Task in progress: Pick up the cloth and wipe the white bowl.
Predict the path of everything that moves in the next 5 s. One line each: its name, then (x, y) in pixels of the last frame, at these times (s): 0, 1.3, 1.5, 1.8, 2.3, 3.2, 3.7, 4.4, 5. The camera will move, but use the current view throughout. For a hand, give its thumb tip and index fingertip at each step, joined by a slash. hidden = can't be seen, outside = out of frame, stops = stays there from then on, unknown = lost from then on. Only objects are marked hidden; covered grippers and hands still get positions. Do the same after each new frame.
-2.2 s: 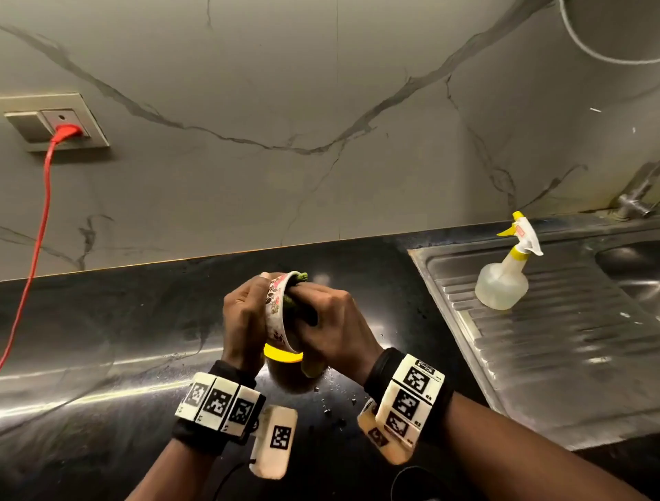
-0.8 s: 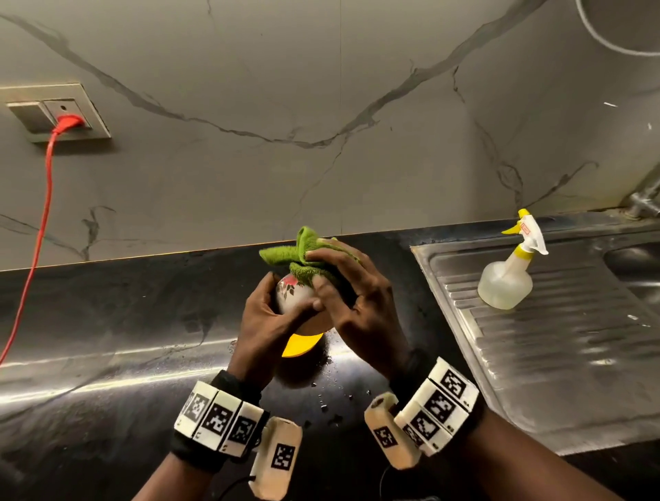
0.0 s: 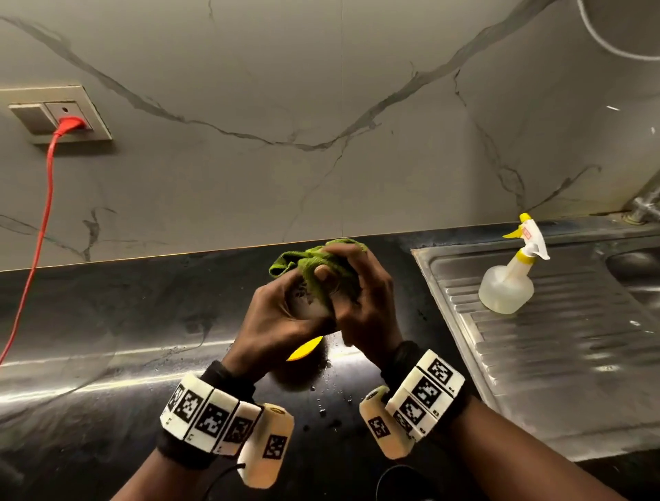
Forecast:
white floral bowl: (307, 299) (320, 304) (324, 287) (318, 300) (319, 298) (329, 288) (330, 284) (331, 286) (335, 286)
green cloth: (318, 264) (329, 261) (329, 335) (325, 261) (327, 258) (347, 248) (347, 243) (346, 242) (350, 236)
left hand: (344, 318)/(329, 285) (344, 328)/(336, 293) (337, 314)/(315, 283) (345, 324)/(338, 286) (351, 315)/(339, 276) (348, 325)/(327, 293) (350, 323)/(325, 293) (358, 314)/(330, 286) (332, 287)/(341, 263)
right hand: (321, 267)/(321, 255) (342, 249)/(340, 251) (364, 241)/(353, 244) (330, 254)/(332, 252) (329, 244)/(329, 246) (368, 226)/(355, 227) (367, 221)/(354, 226) (366, 211)/(354, 217) (375, 222)/(354, 225)

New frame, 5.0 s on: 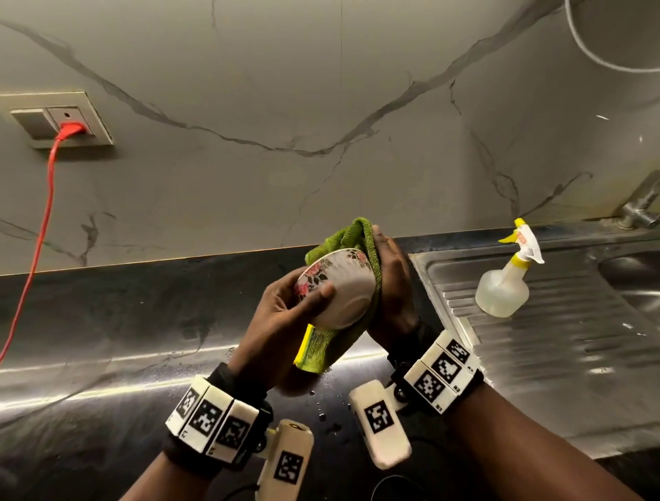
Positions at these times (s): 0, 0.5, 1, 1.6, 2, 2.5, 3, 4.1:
white floral bowl: (337, 288) (305, 244) (325, 253) (338, 282) (337, 276) (296, 254) (303, 276) (302, 289)
green cloth: (351, 240) (351, 232) (353, 270) (354, 243) (357, 323) (334, 282) (318, 258) (316, 248)
left hand: (335, 289)/(342, 266) (284, 243)/(313, 232) (295, 253)/(326, 235) (362, 309)/(348, 261) (351, 308)/(334, 261) (304, 242)/(291, 245) (297, 255)/(303, 244) (288, 242)/(332, 256)
right hand: (375, 227)/(354, 229) (320, 283)/(326, 272) (364, 225)/(349, 217) (345, 238)/(349, 229) (366, 222)/(358, 225) (325, 256)/(328, 250) (305, 266)/(306, 243) (304, 287)/(295, 266)

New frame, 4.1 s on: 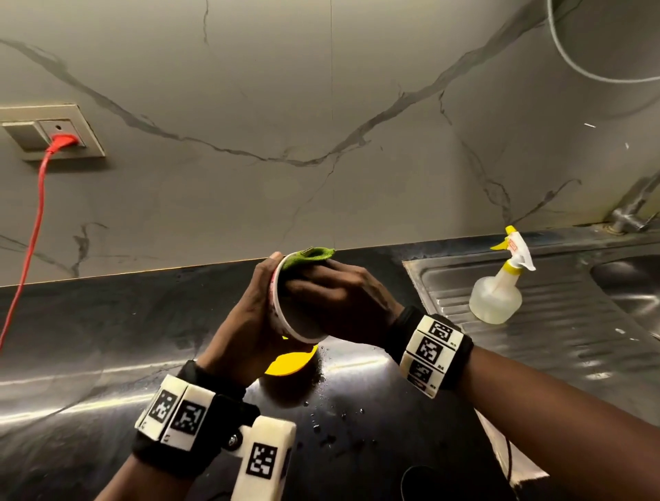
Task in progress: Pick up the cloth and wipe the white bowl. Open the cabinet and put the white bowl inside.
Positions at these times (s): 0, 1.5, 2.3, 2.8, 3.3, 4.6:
white floral bowl: (292, 302) (299, 301) (309, 233) outside hidden outside
green cloth: (306, 259) (404, 372) (409, 391) stops
left hand: (278, 254)/(322, 268) (278, 278)/(291, 269) (331, 235)/(287, 181) (329, 51)/outside unknown
right hand: (295, 298)/(286, 278) (392, 361)/(389, 356) (309, 295)/(293, 178) (277, 6)/outside unknown

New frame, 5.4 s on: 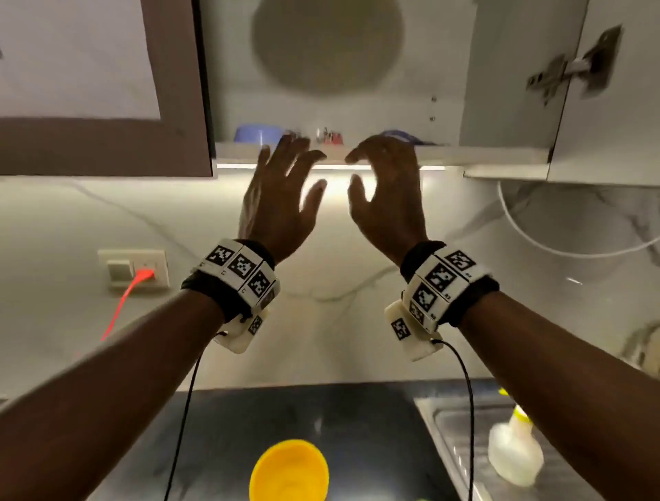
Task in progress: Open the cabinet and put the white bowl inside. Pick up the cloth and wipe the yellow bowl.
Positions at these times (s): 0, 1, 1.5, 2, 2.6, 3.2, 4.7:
green cloth: outside outside outside (355, 477) (339, 482) (327, 477) outside
yellow plastic bowl: (290, 474) (290, 474) (292, 493) (318, 486) (341, 475) (338, 468) (332, 465)
left hand: (319, 181)/(318, 161) (259, 483)/(245, 456) (264, 489)/(247, 500) (292, 476)/(281, 496) (309, 451)/(299, 470) (317, 429)/(323, 428) (322, 418)/(339, 440)
right hand: (359, 178)/(353, 161) outside/(405, 466) outside (362, 422)/(367, 428) outside/(318, 466) outside/(306, 469) outside

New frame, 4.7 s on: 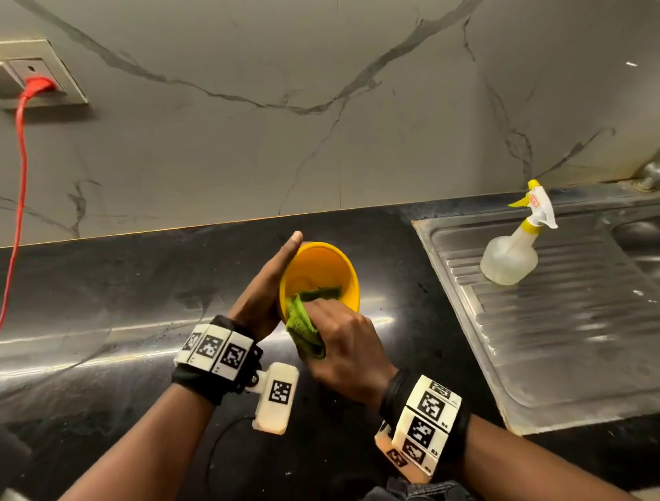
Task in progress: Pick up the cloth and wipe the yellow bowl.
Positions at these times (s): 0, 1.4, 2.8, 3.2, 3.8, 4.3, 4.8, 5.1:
green cloth: (304, 319) (316, 307) (308, 290) (315, 271) (311, 293) (303, 292) (296, 260) (314, 294)
yellow plastic bowl: (320, 282) (314, 273) (329, 260) (320, 250) (307, 256) (314, 254) (317, 252) (300, 257)
left hand: (307, 238)/(330, 257) (301, 245)/(314, 237) (282, 235)/(309, 230) (283, 240)/(289, 221) (285, 250)/(284, 233) (271, 235)/(292, 222) (282, 215)/(300, 234) (286, 245)/(296, 227)
right hand: (295, 343)/(294, 316) (290, 325)/(299, 314) (277, 294)/(294, 299) (284, 272)/(300, 290) (285, 235)/(299, 273) (285, 227)/(296, 269) (272, 247)/(285, 279) (294, 226)/(295, 259)

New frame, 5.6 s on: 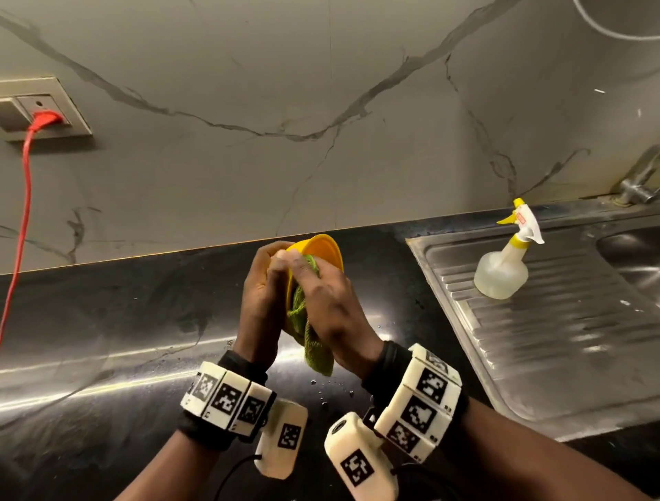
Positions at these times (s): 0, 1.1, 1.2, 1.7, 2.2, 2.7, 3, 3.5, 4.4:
green cloth: (306, 315) (313, 297) (312, 293) (326, 293) (316, 279) (329, 289) (313, 245) (330, 280) (304, 319)
yellow plastic bowl: (310, 274) (304, 286) (302, 287) (306, 284) (300, 292) (300, 294) (300, 282) (294, 275) (296, 267)
left hand: (286, 253)/(297, 249) (274, 258)/(288, 250) (272, 253)/(289, 254) (314, 274)/(307, 240) (304, 278)/(301, 239) (307, 281)/(300, 236) (293, 261)/(293, 218) (289, 264)/(289, 212) (280, 249)/(286, 215)
right hand: (287, 250)/(282, 286) (314, 254)/(295, 271) (308, 260)/(295, 268) (307, 245)/(312, 262) (301, 264)/(310, 276) (312, 240)/(320, 261) (306, 247)/(320, 256) (331, 308)/(313, 280) (293, 330)/(278, 310)

